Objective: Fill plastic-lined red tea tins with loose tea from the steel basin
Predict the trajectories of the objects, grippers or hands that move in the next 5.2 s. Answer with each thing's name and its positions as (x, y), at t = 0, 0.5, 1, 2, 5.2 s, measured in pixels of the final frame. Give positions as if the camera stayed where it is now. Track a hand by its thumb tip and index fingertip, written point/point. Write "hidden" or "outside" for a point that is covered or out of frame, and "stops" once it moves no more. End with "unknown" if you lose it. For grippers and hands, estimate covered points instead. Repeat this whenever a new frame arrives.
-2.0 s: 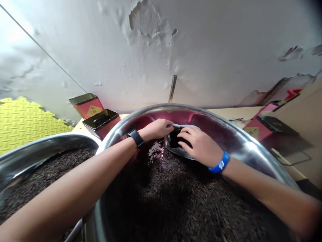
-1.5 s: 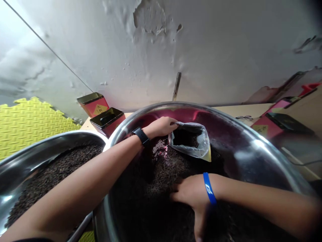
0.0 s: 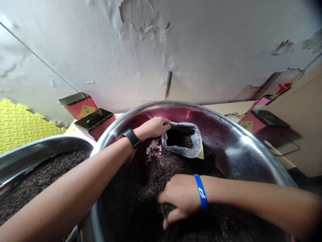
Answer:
red tea tin with plastic liner: (182, 140) (182, 141) (181, 141) (174, 129) hidden
smaller steel basin: (40, 178) (40, 178) (40, 178) (40, 178) (201, 113)
left hand: (172, 126)/(171, 130) (172, 126)/(171, 130) (171, 126)/(172, 129) (159, 111)/(159, 112) (107, 105)/(109, 104)
right hand: (165, 233)/(168, 207) (178, 199)/(164, 168) (239, 235)/(197, 175) (179, 191)/(158, 173) (270, 78)/(272, 90)

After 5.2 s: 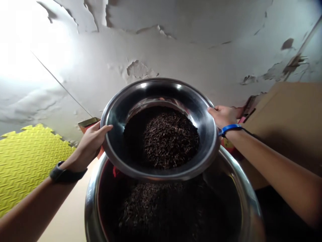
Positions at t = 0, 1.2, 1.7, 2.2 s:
smaller steel basin: (160, 130) (160, 90) (160, 81) (159, 78)
left hand: (114, 127)/(115, 126) (124, 106)/(124, 106) unknown
right hand: (209, 109)/(212, 115) (203, 89)/(205, 94) (208, 86)/(210, 91) (208, 84)/(210, 90)

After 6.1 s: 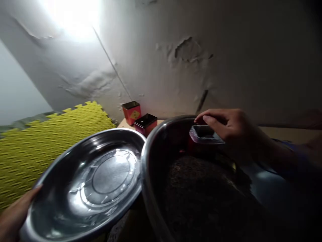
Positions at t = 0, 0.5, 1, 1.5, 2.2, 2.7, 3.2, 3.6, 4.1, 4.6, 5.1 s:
right hand: (205, 120)/(197, 120) (225, 164)/(223, 167) (231, 157)/(230, 159) (237, 168)/(232, 169) (232, 169)/(227, 168) (228, 173)/(223, 174) (232, 153)/(231, 151) unknown

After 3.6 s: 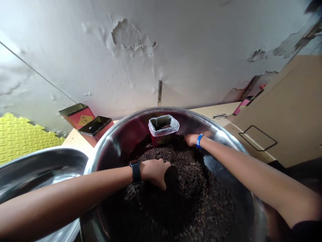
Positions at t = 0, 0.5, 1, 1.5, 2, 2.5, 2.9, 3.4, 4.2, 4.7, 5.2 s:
left hand: (165, 192)/(169, 169) (183, 165)/(181, 146) (156, 133)/(156, 138) (156, 125)/(155, 123) (147, 124)/(153, 116) (147, 124)/(154, 119) (148, 123)/(154, 119) (148, 124)/(155, 122) (148, 122)/(153, 121) (149, 122)/(151, 123) unknown

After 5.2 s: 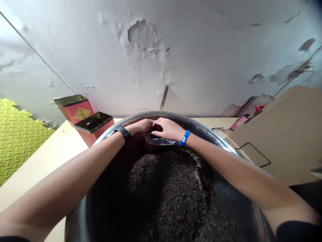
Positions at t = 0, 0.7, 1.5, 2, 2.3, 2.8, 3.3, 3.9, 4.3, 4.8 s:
red tea tin with plastic liner: (161, 135) (161, 135) (160, 135) (160, 134) (160, 134) (157, 134) (163, 138) (164, 143) (165, 141) (165, 139)
right hand: (153, 130)/(153, 124) (158, 191)/(151, 163) (124, 181)/(130, 157) (127, 204)/(121, 176) (141, 184)/(145, 180) (157, 144)/(154, 141) (182, 212)/(167, 191) (164, 146)/(163, 141) (170, 216)/(154, 193) (161, 167)/(160, 158)

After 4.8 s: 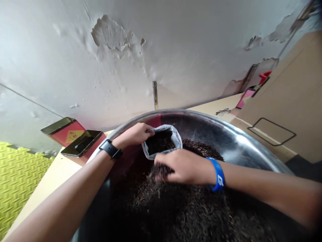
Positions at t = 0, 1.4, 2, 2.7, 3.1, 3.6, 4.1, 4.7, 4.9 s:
red tea tin with plastic liner: (162, 143) (160, 146) (164, 150) (168, 147) (171, 145) (170, 148) (168, 150) (171, 149) (171, 149)
left hand: (153, 134)/(153, 137) (152, 133)/(153, 135) (156, 132)/(166, 128) (154, 132)/(162, 129) (156, 133)/(164, 129) stops
right hand: (159, 182)/(158, 169) (190, 221)/(173, 196) (167, 144)/(161, 140) outside/(170, 212) (161, 197)/(157, 188) (187, 137)/(178, 144) (181, 145)/(171, 150) outside/(176, 207) outside

